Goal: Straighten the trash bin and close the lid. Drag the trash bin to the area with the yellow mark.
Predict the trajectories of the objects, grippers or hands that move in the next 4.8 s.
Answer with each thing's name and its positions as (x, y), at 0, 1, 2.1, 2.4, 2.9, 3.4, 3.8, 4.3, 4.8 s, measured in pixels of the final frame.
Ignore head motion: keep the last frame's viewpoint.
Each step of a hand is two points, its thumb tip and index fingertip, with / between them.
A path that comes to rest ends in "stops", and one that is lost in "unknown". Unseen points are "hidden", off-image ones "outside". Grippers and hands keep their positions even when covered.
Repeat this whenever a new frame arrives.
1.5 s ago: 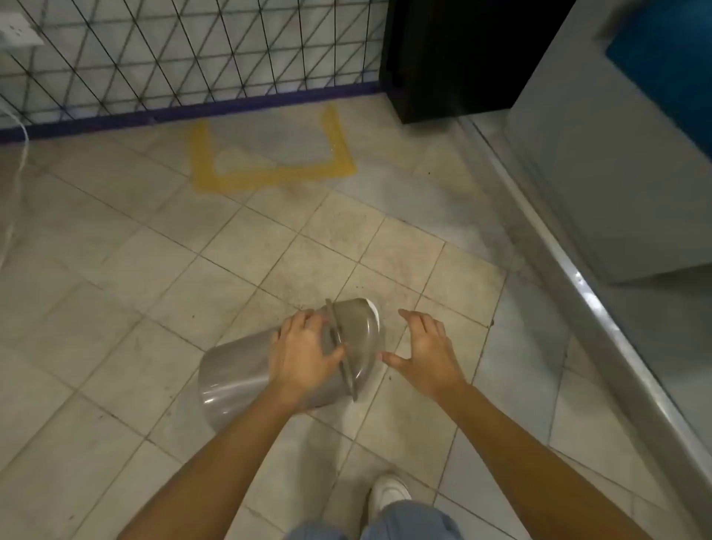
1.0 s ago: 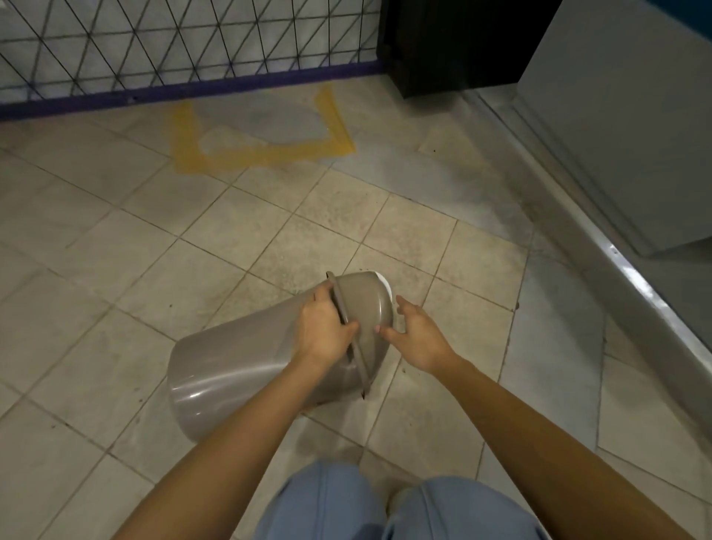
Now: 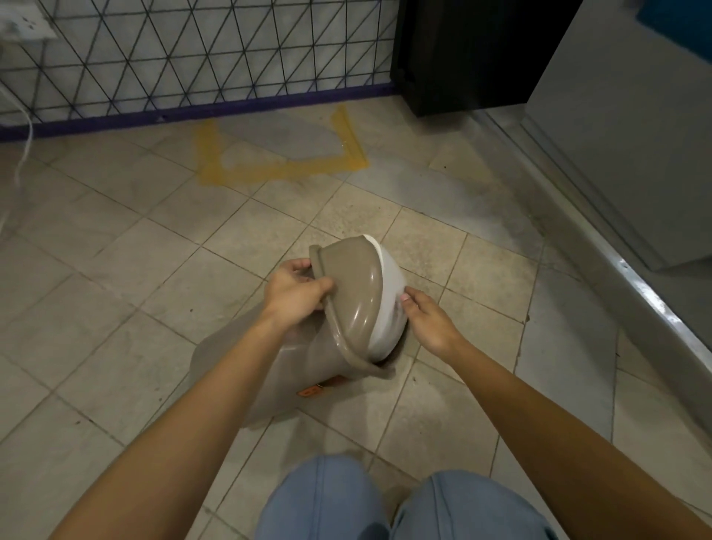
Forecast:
beige trash bin with white swing lid: (309, 332) (339, 290) (334, 297) (330, 297) (321, 274) (313, 238) (310, 207) (299, 177) (288, 152)
left hand: (332, 282)/(313, 261) (273, 273)/(272, 257) (266, 327)/(258, 276) (304, 358)/(259, 276) (302, 331)/(253, 263) (288, 286)/(265, 247) (288, 252)/(263, 217) (278, 218)/(256, 187) (266, 187)/(239, 167)
right hand: (401, 290)/(405, 284) (386, 283)/(404, 270) (366, 363)/(394, 258) (365, 371)/(393, 260) (350, 331)/(385, 246) (344, 279)/(374, 219) (341, 242)/(364, 186) (327, 211)/(351, 158) (319, 185)/(339, 144)

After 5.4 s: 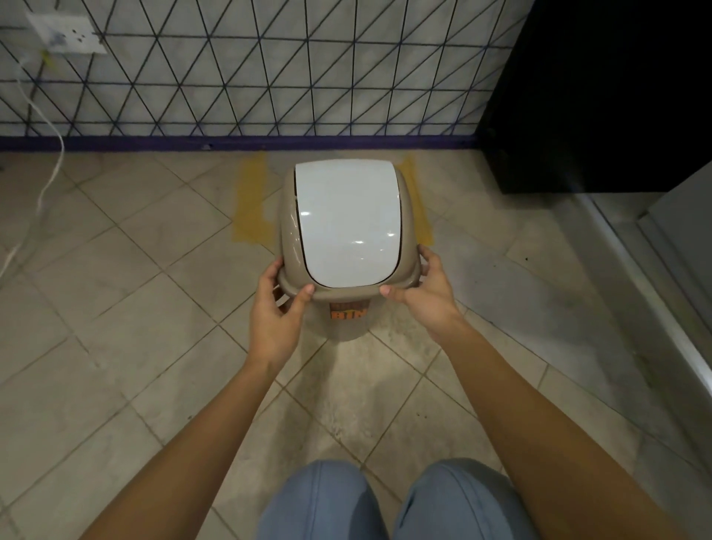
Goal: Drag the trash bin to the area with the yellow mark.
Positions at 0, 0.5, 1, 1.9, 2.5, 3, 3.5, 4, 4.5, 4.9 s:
beige trash bin with white swing lid: (348, 246) (344, 213) (340, 181) (338, 144) (335, 114) (333, 87) (332, 77) (333, 79) (328, 81) (328, 76)
left hand: (311, 284)/(284, 254) (308, 247)/(280, 220) (306, 215)/(282, 188) (306, 176)/(289, 138) (308, 143)/(289, 106) (309, 113)/(292, 84) (314, 95)/(288, 71) (314, 95)/(290, 74) (309, 95)/(284, 76) (315, 98)/(286, 58)
right hand: (378, 292)/(417, 245) (370, 253)/(409, 217) (366, 217)/(395, 182) (357, 183)/(389, 132) (354, 149)/(382, 105) (354, 122)/(378, 82) (355, 106)/(374, 74) (355, 106)/(375, 76) (351, 106)/(370, 76) (347, 104)/(367, 56)

